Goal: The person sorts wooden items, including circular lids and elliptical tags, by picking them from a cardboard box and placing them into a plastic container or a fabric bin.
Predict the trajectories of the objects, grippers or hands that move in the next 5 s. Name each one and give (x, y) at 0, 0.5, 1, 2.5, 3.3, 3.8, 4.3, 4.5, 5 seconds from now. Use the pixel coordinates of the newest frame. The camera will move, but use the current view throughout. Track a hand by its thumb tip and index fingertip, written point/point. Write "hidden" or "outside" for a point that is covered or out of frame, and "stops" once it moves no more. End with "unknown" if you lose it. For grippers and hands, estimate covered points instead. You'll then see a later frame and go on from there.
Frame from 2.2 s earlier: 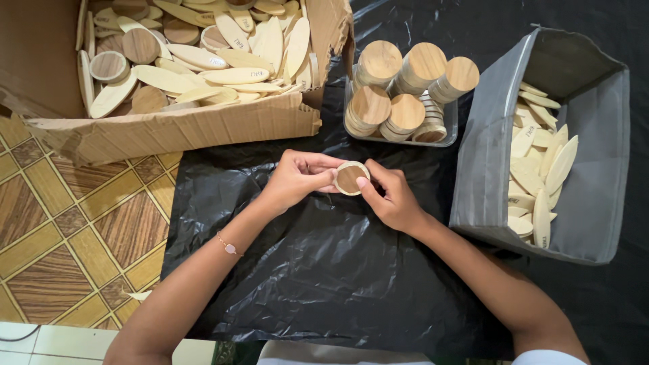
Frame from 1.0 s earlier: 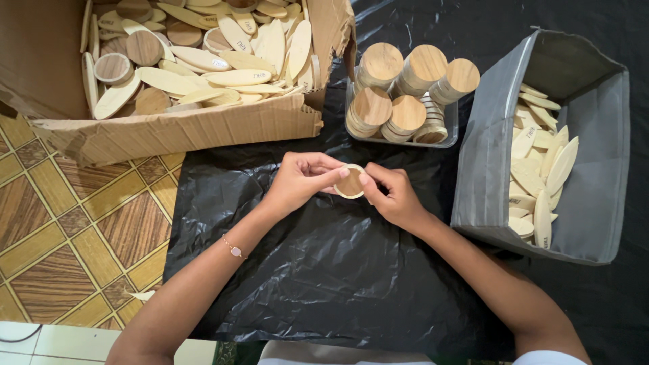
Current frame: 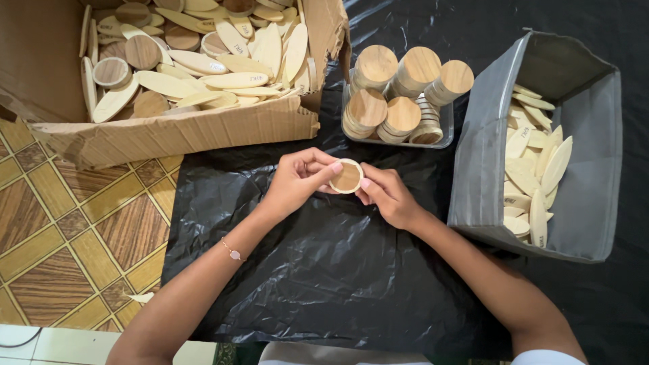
round wooden lid: (345, 175) (347, 179) (344, 174) (347, 173) (385, 148) (409, 114) stops
left hand: (338, 168)/(340, 160) (341, 172)/(342, 164) (356, 192)/(353, 151) (335, 169)/(346, 146) (341, 179)/(350, 142) (333, 173)/(353, 158) (334, 176)/(352, 153) (334, 176)/(352, 153) (354, 201)/(368, 182)
right hand: (360, 175)/(362, 196) (357, 179)/(372, 199) (356, 174)/(371, 196) (358, 177)/(369, 189) (393, 163)/(398, 159) (409, 131)/(418, 125) (402, 133)/(413, 116) (402, 148)/(414, 139) (333, 210)/(340, 204)

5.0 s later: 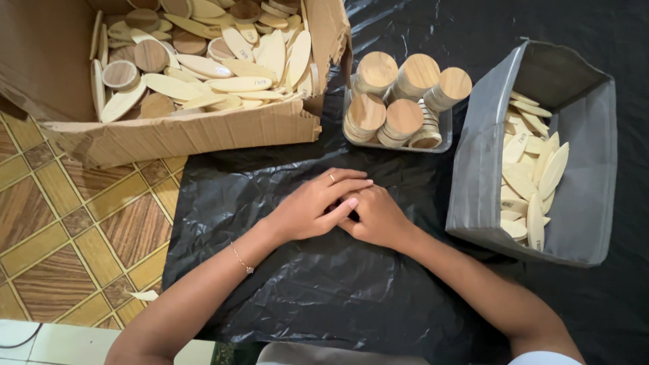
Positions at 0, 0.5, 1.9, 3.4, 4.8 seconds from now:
round wooden lid: (220, 50) hidden (350, 175) (345, 173) (347, 178)
left hand: (354, 201)/(368, 183) (221, 45)/(218, 18) (341, 178)/(345, 157) (338, 178)/(338, 153) (340, 182)/(344, 157)
right hand: (333, 210)/(340, 205) (335, 206)/(337, 209) (351, 179)/(350, 168) (358, 179)/(348, 163) (347, 190)/(353, 187)

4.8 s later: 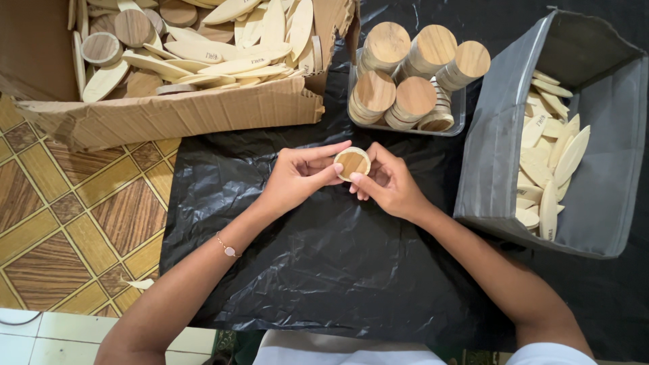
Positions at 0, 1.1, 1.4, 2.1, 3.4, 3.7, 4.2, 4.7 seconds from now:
round wooden lid: (352, 164) (350, 174) (349, 165) (414, 93) stops
left hand: (345, 168)/(348, 141) (353, 186)/(357, 153) (351, 175)/(354, 146) (329, 155)/(345, 144) (326, 156)/(345, 149) (326, 158)/(345, 151) (334, 152)/(346, 154) (280, 58)/(261, 57)
right hand: (351, 177)/(358, 173) (357, 165)/(359, 179) (354, 169)/(356, 170) (418, 112)/(428, 108) (414, 111)/(428, 100) (418, 125)/(428, 128) (338, 187)/(360, 193) (345, 183)/(362, 191)

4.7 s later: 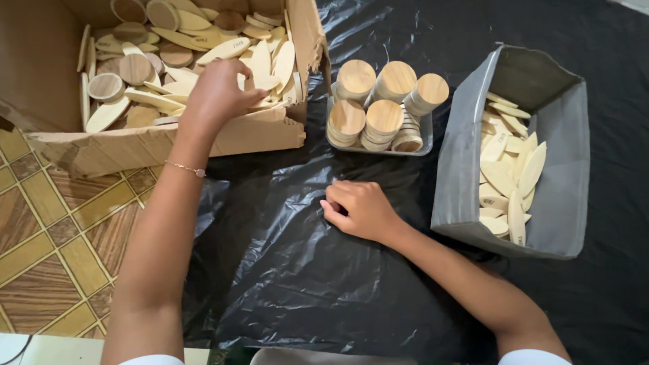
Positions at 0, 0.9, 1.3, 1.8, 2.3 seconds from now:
pale elliptical wooden tag: (256, 84) (334, 192) (333, 192) (347, 185) (350, 183)
left hand: (265, 93)/(248, 92) (338, 194)/(346, 183) (336, 194)/(342, 189) (336, 201)/(344, 192) (334, 194)/(324, 214)
right hand: (325, 201)/(342, 209) (343, 183)/(333, 181) (342, 178)/(334, 186) (366, 163)/(362, 197) (345, 178)/(363, 193)

